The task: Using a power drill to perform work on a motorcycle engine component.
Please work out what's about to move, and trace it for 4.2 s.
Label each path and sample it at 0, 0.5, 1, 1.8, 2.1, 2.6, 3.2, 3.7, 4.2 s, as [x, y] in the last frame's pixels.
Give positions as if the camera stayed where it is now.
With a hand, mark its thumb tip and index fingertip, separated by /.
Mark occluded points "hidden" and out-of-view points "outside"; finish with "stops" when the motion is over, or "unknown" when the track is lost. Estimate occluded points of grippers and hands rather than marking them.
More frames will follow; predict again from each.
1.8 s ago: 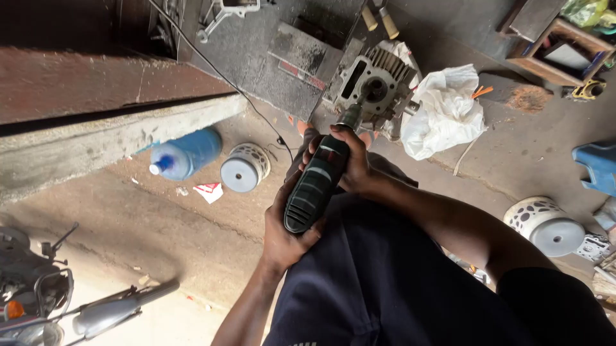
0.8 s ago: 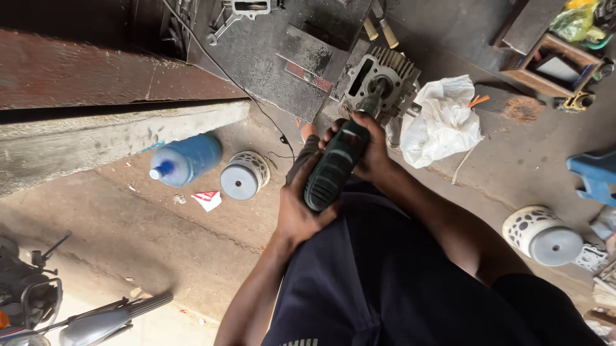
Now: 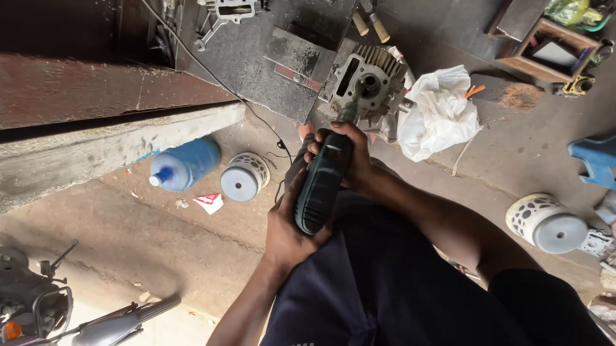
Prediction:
dark green corded power drill: [325, 178] [324, 174] [313, 160] [300, 143] [299, 143] [305, 152] [312, 158] [314, 158] [312, 163]
left hand: [328, 219]/[302, 169] [328, 216]/[304, 167] [304, 204]/[291, 152] [285, 187]/[280, 134] [287, 187]/[281, 135] [298, 195]/[288, 141] [308, 201]/[293, 151] stops
right hand: [336, 125]/[320, 140] [338, 123]/[321, 137] [334, 110]/[313, 126] [327, 101]/[309, 110] [327, 101]/[310, 112] [330, 106]/[323, 107] [333, 111]/[322, 116] [335, 109]/[319, 120] [331, 115]/[312, 129]

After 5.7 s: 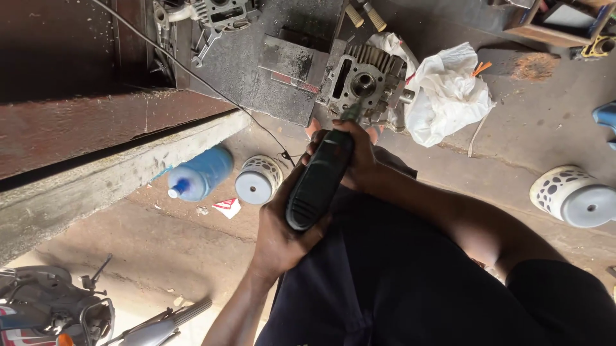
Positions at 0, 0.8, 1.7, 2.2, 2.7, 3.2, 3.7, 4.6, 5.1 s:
dark green corded power drill: [322, 175] [321, 182] [273, 133] [271, 137] [266, 122] [266, 125] [273, 135] [282, 145] [280, 147]
left hand: [325, 221]/[303, 160] [318, 230]/[305, 170] [259, 170]/[261, 136] [249, 176]/[262, 128] [249, 155]/[255, 111] [249, 159]/[255, 115] [258, 168]/[260, 121] [270, 182]/[267, 135] [267, 186]/[264, 137]
right hand: [338, 124]/[316, 143] [339, 133]/[316, 151] [306, 100]/[288, 115] [313, 110]/[285, 117] [304, 92]/[282, 108] [303, 95]/[282, 108] [311, 101]/[287, 107] [313, 106]/[291, 115] [309, 111]/[289, 120]

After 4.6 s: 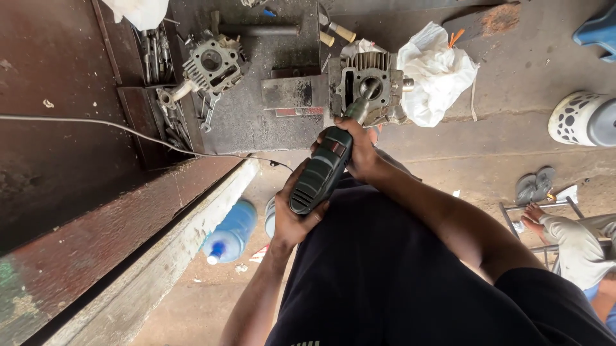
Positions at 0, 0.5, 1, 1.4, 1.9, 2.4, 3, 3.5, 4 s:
dark green corded power drill: [323, 165] [322, 168] [321, 166] [319, 165] [325, 166] [345, 165] [346, 123] [319, 143] [392, 163]
left hand: [326, 204]/[307, 161] [325, 209]/[305, 165] [324, 207]/[303, 164] [322, 205]/[303, 161] [330, 206]/[307, 161] [352, 206]/[323, 160] [447, 113]/[432, 102] [308, 170]/[294, 165] [415, 200]/[394, 154]
right hand: [340, 120]/[320, 136] [337, 126]/[320, 142] [339, 123]/[318, 143] [340, 120]/[318, 140] [341, 118]/[317, 139] [357, 116]/[330, 138] [406, 69]/[367, 100] [358, 107]/[333, 143] [401, 131]/[387, 147]

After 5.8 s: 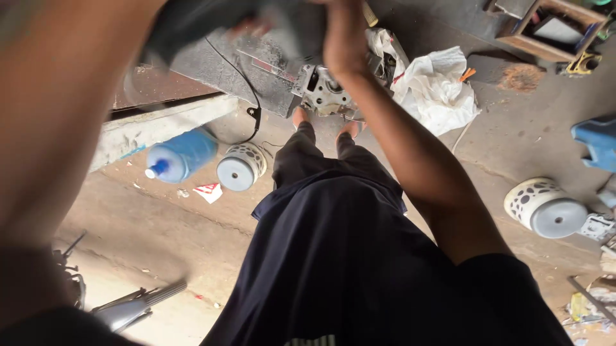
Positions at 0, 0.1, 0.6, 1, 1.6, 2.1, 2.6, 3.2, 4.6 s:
dark green corded power drill: [260, 17] [321, 19] [227, 33] [396, 15] [268, 193] [314, 211] [325, 209] [327, 205] [335, 192]
right hand: [329, 16]/[324, 13] [351, 28]/[348, 15] [290, 11]/[295, 18] [327, 66]/[320, 56] [267, 221]/[261, 166] [332, 234]/[304, 187] [335, 233]/[314, 186] [333, 232]/[315, 185] [355, 210]/[319, 168]

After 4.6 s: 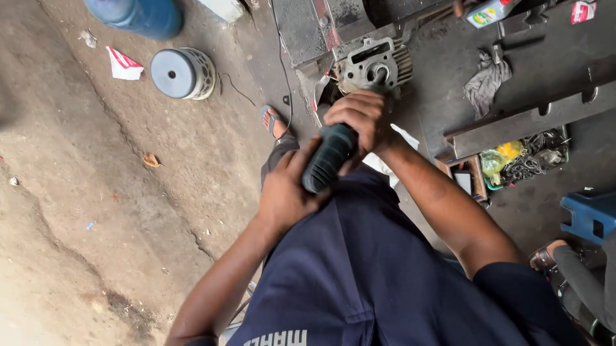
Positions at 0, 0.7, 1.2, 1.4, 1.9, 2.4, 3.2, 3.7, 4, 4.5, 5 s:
dark green corded power drill: [334, 151] [279, 197] [275, 171] [304, 179] [288, 183] [306, 181] [291, 164] [290, 170] stops
left hand: [331, 188]/[317, 138] [289, 220]/[267, 186] [285, 191]/[271, 168] [306, 209]/[283, 165] [293, 202]/[284, 171] [305, 207]/[297, 171] [274, 201]/[269, 159] [268, 204]/[269, 159] [266, 195]/[274, 164] [272, 200]/[277, 167] [272, 192]/[281, 170]
right hand: [342, 175]/[335, 123] [280, 218]/[278, 174] [277, 173]/[293, 141] [304, 169]/[299, 147] [279, 171]/[286, 159] [319, 165]/[309, 158] [317, 116]/[319, 123] [316, 114]/[316, 129] [305, 121]/[300, 118] [313, 123]/[307, 115] [314, 125]/[303, 115]

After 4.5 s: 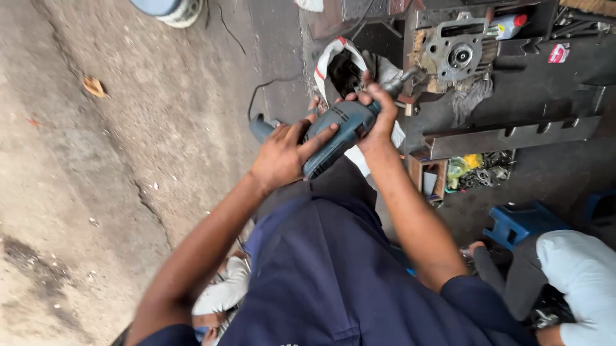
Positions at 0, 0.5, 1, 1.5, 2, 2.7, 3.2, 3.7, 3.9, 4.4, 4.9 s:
dark green corded power drill: [341, 133] [342, 133] [346, 131] [366, 140] [412, 96] [442, 98] [561, 91] [573, 95] [585, 84] [554, 121] [569, 94]
left hand: [314, 165]/[341, 129] [316, 156]/[344, 133] [326, 167]/[347, 130] [337, 184]/[353, 126] [390, 138]/[409, 71] [456, 124]/[487, 40] outside/[561, 75] outside/[598, 104] outside/[601, 83] outside/[561, 147] outside/[583, 119]
right hand: [380, 87]/[371, 76] [381, 90]/[366, 75] [382, 86]/[365, 69] [406, 90]/[395, 77] [449, 61]/[436, 64] [452, 73]/[420, 90] [544, 34]/[506, 82] [530, 57]/[508, 88] [547, 49]/[526, 84] [511, 81]/[494, 99] [509, 73]/[496, 81]

